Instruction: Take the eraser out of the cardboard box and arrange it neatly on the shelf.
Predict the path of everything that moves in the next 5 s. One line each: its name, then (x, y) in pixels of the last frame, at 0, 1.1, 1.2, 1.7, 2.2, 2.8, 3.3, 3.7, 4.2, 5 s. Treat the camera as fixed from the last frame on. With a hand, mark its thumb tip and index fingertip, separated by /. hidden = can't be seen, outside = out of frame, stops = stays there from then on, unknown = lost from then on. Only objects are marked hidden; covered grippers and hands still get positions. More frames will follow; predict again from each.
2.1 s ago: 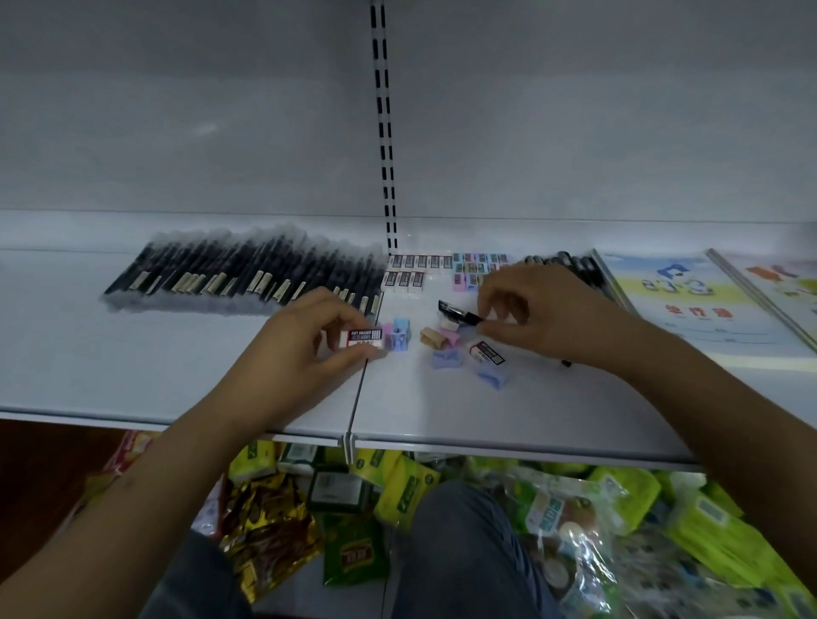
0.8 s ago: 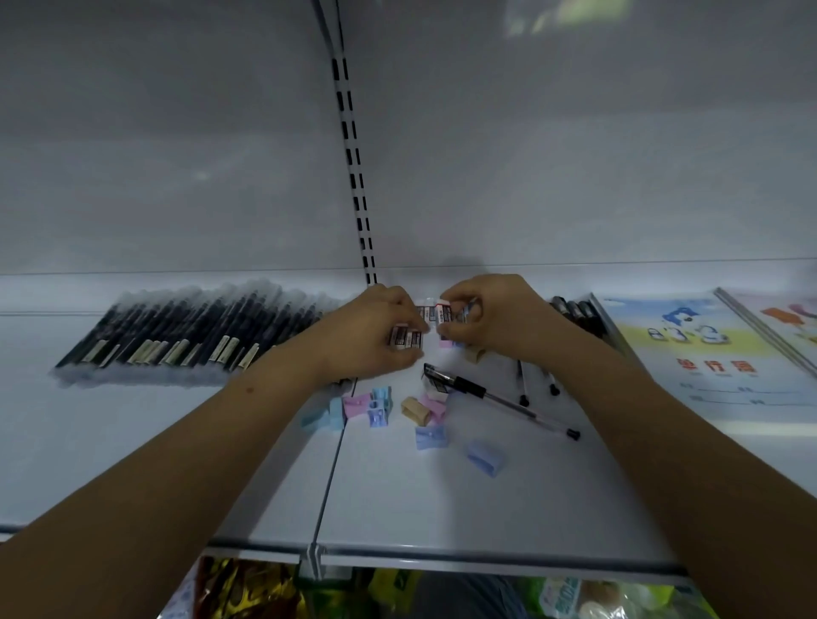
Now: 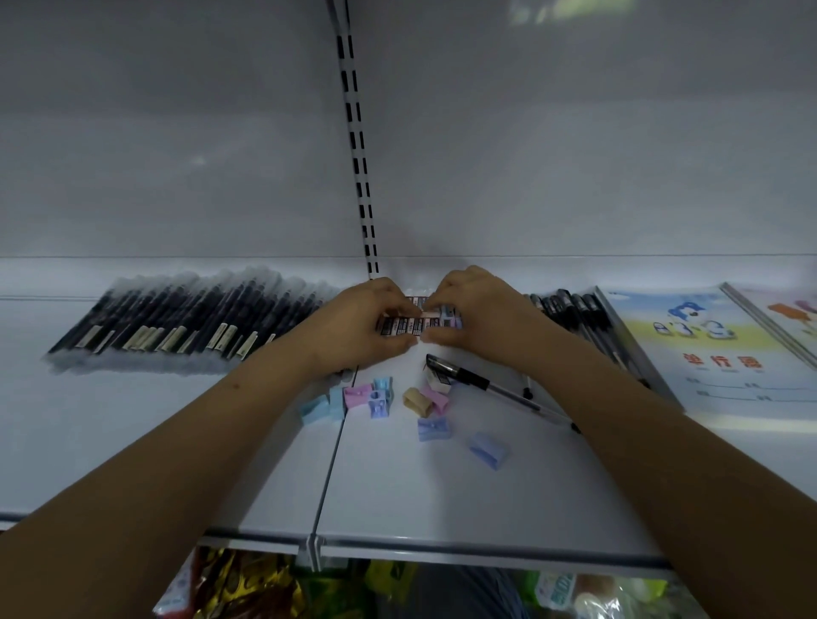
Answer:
black gel pen with clear barrel: (498, 392) (498, 392) (498, 392) (498, 392) (530, 405) (540, 349) (540, 373) (540, 373) hidden hidden
purple pencil sharpener: hidden (464, 379) (464, 379) (464, 379) (485, 287) (577, 283) (522, 329) (509, 331) (492, 335) (482, 356)
pale pencil sharpener: (438, 384) hidden hidden hidden hidden hidden hidden hidden (446, 349) (442, 361)
left hand: (416, 338)/(421, 312) (415, 343)/(411, 348) (383, 346)/(387, 343) (400, 374)/(407, 363) (462, 371)/(479, 351) (524, 317)/(544, 308) (484, 345)/(477, 339) (485, 362)/(476, 347) (444, 355)/(454, 348) (459, 373)/(451, 356)
right hand: (422, 341)/(429, 316) (429, 331)/(443, 307) (405, 365)/(412, 333) (453, 350)/(446, 344) (481, 298)/(486, 291) (581, 292)/(586, 288) (518, 336)/(511, 336) (523, 332)/(506, 329) (490, 344)/(480, 331) (472, 371)/(483, 354)

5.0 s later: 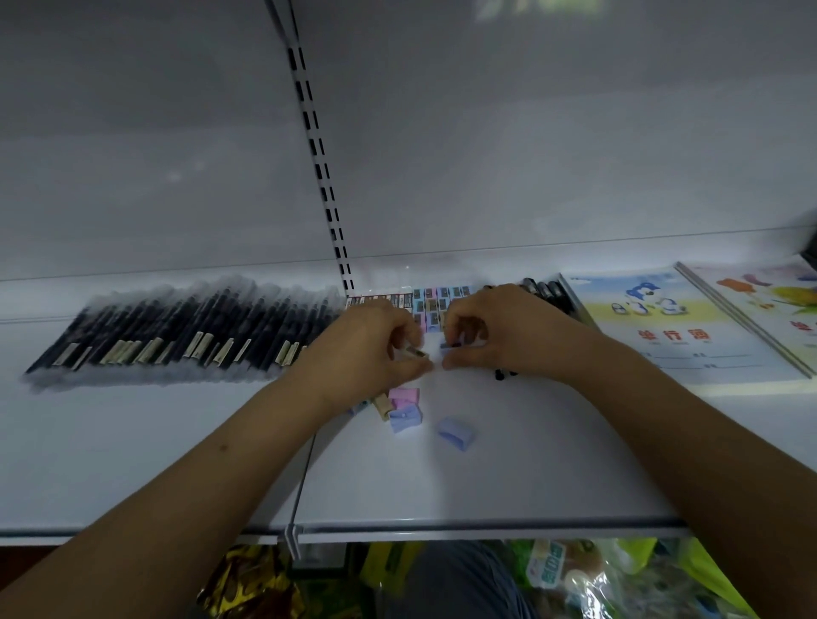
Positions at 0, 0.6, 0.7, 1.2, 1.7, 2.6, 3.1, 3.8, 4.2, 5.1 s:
purple pencil sharpener: (451, 346) (433, 340) (430, 336) hidden hidden hidden hidden hidden hidden hidden
pale pencil sharpener: (414, 354) (417, 340) (418, 336) hidden hidden hidden hidden hidden hidden hidden
purple pencil sharpener: (349, 402) (349, 402) (349, 402) (347, 392) (437, 361) (436, 350) (439, 347) (439, 335) hidden hidden
pink pencil sharpener: (405, 397) (405, 397) (405, 397) (403, 390) (467, 331) hidden hidden hidden hidden hidden
purple pencil sharpener: (406, 419) (406, 419) (406, 419) (406, 419) (406, 419) (406, 419) (406, 419) (406, 419) (406, 419) (443, 336)
purple pencil sharpener: (457, 433) (457, 433) (457, 433) (457, 433) (457, 433) (457, 433) (457, 433) (457, 433) (457, 433) (481, 338)
left hand: (429, 363)/(420, 347) (418, 347)/(418, 338) (415, 343)/(417, 332) (348, 399)/(354, 385) (440, 367)/(434, 356) (425, 352)/(430, 331) (431, 347)/(424, 337) (433, 344)/(433, 337) (415, 409)/(419, 378) (431, 352)/(433, 335)
right hand: (441, 361)/(451, 344) (436, 349)/(438, 342) (437, 342)/(432, 335) (408, 383)/(394, 377) (462, 340)/(462, 331) (445, 357)/(451, 345) (436, 362)/(437, 338) (453, 340)/(449, 337) (433, 407)/(442, 382) (490, 328)/(481, 324)

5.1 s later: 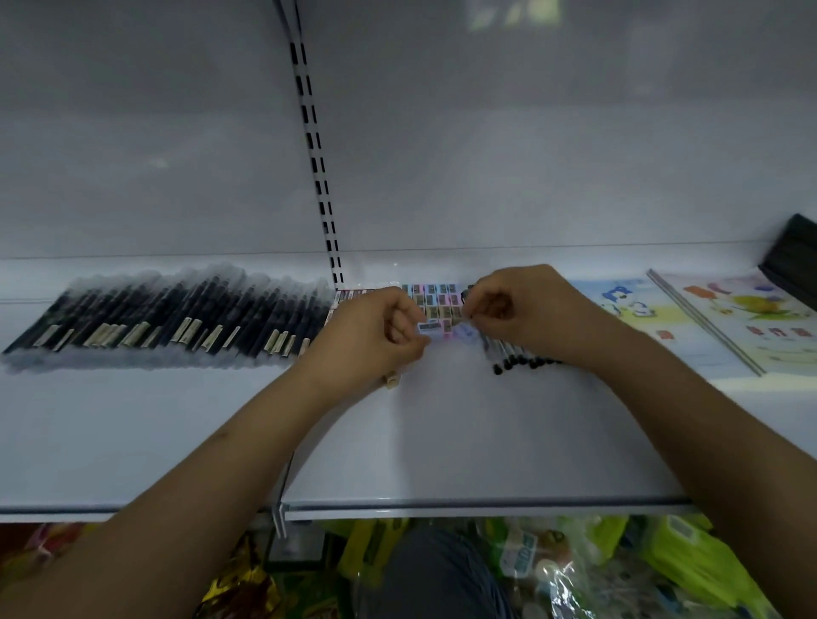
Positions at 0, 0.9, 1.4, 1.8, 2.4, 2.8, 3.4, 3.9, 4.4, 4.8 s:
purple pencil sharpener: (430, 328) (411, 358) (407, 360) (407, 360) (407, 360) (407, 360) (404, 361) (408, 355) stops
tan pencil sharpener: (391, 379) hidden hidden (375, 371) (429, 385) (451, 391) (445, 396) (445, 396) (445, 396) (436, 379)
light blue pencil sharpener: hidden hidden hidden (299, 386) (374, 389) (409, 405) (414, 402) (414, 402) (414, 402) (412, 385)
left hand: (418, 344)/(420, 327) (415, 364)/(412, 358) (397, 368)/(401, 330) (313, 404)/(322, 373) (375, 410)/(385, 383) (415, 423)/(412, 396) (397, 365)/(410, 347) (410, 366)/(424, 345) (408, 354)/(416, 332) (409, 395)/(415, 384)
right hand: (474, 322)/(467, 318) (463, 317)/(463, 315) (460, 307)/(475, 316) (378, 376)/(364, 354) (434, 396)/(435, 385) (454, 407)/(451, 389) (441, 373)/(436, 376) (474, 347)/(469, 339) (455, 333)/(457, 323) (432, 393)/(433, 378)

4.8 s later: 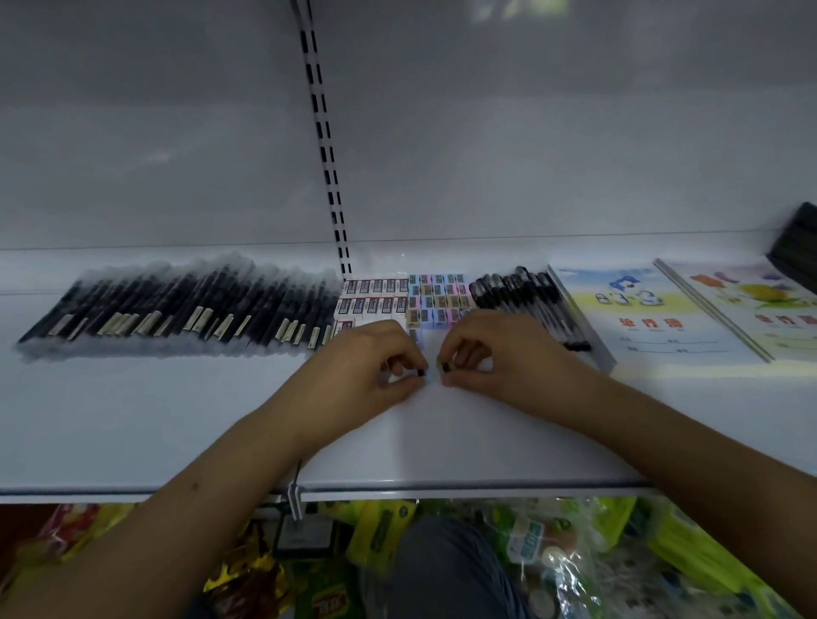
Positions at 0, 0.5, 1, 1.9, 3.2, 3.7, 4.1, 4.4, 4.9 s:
tan pencil sharpener: (446, 366) (447, 348) (446, 347) (433, 333) hidden hidden hidden hidden hidden
light blue pencil sharpener: (423, 373) (432, 352) (430, 349) (423, 334) hidden hidden hidden hidden hidden
light blue pencil sharpener: hidden hidden hidden hidden (351, 390) (371, 375) (366, 369) (367, 370) (415, 379)
pink pencil sharpener: hidden hidden hidden hidden (369, 387) (386, 371) (388, 370) (377, 366) (429, 382)
light blue pencil sharpener: hidden hidden hidden hidden (390, 382) (403, 370) (405, 370) (400, 370) (443, 379)
left hand: (420, 382)/(425, 371) (426, 357)/(421, 334) (433, 355)/(423, 332) (414, 337)/(420, 332) (370, 408)/(370, 367) (378, 356)/(378, 364) (371, 338)/(367, 350) (360, 357)/(368, 358) (419, 388)/(429, 372)
right hand: (442, 380)/(443, 366) (488, 324)/(483, 312) (445, 342)/(445, 327) (430, 338)/(438, 330) (387, 405)/(382, 364) (391, 350)/(397, 363) (393, 346)/(393, 342) (381, 354)/(378, 358) (428, 394)/(433, 379)

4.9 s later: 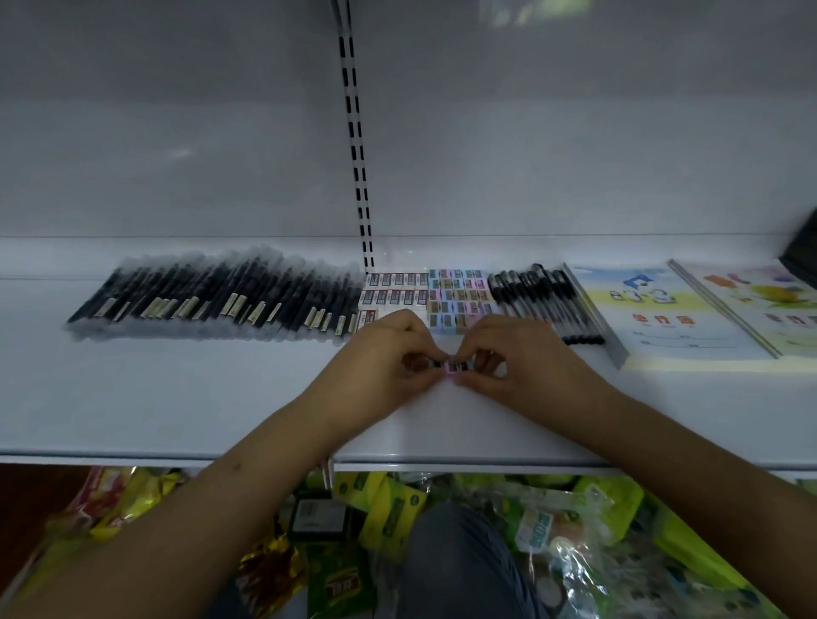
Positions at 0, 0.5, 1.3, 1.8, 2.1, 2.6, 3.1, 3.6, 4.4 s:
light blue pencil sharpener: (438, 365) (477, 358) hidden hidden (445, 345) (444, 347) (441, 339) (438, 337) hidden
pink pencil sharpener: (451, 368) (493, 357) hidden hidden hidden (480, 322) (480, 322) (480, 322) hidden
light blue pencil sharpener: (463, 366) (508, 357) hidden hidden hidden hidden hidden hidden hidden
left hand: (441, 373)/(451, 359) (451, 334)/(454, 311) (452, 332)/(458, 320) (447, 334)/(459, 318) (416, 330)/(427, 317) (454, 356)/(438, 299) (450, 346)/(447, 306) (446, 344)/(433, 316) (46, 509)/(44, 442)
right hand: (450, 379)/(455, 366) (478, 367)/(473, 341) (483, 326)/(493, 318) (487, 354)/(491, 326) (448, 354)/(441, 325) (483, 333)/(484, 293) (486, 326)/(487, 302) (484, 325)/(483, 299) (207, 354)/(219, 290)

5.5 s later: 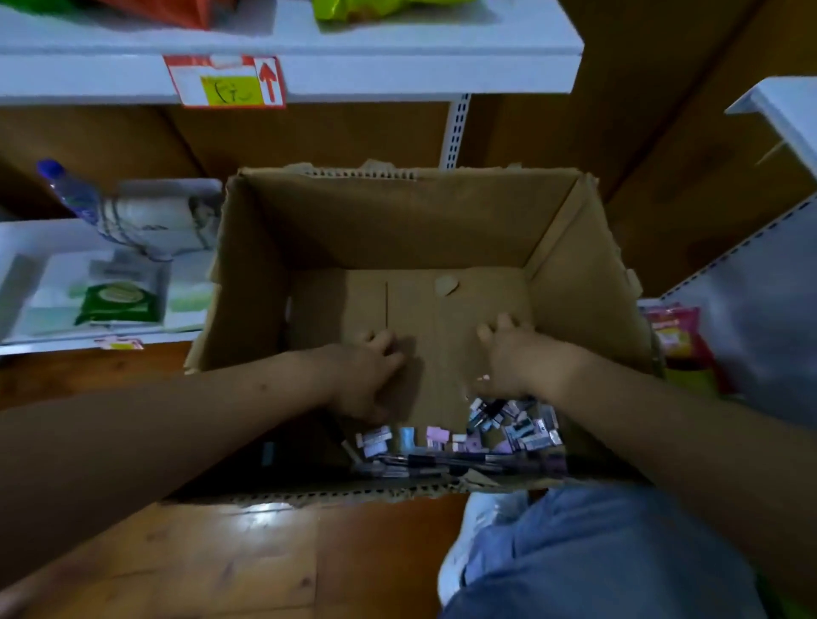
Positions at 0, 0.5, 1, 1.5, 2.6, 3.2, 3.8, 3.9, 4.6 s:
left hand: (391, 415)/(404, 356) (395, 483)/(419, 432) (365, 502)/(387, 461) (336, 452)/(370, 389) (353, 506)/(405, 498) (392, 336)/(406, 348) unknown
right hand: (463, 387)/(475, 323) (452, 477)/(432, 392) (420, 491)/(416, 436) (376, 506)/(374, 449) (439, 389)/(487, 405) (447, 318)/(477, 363) unknown

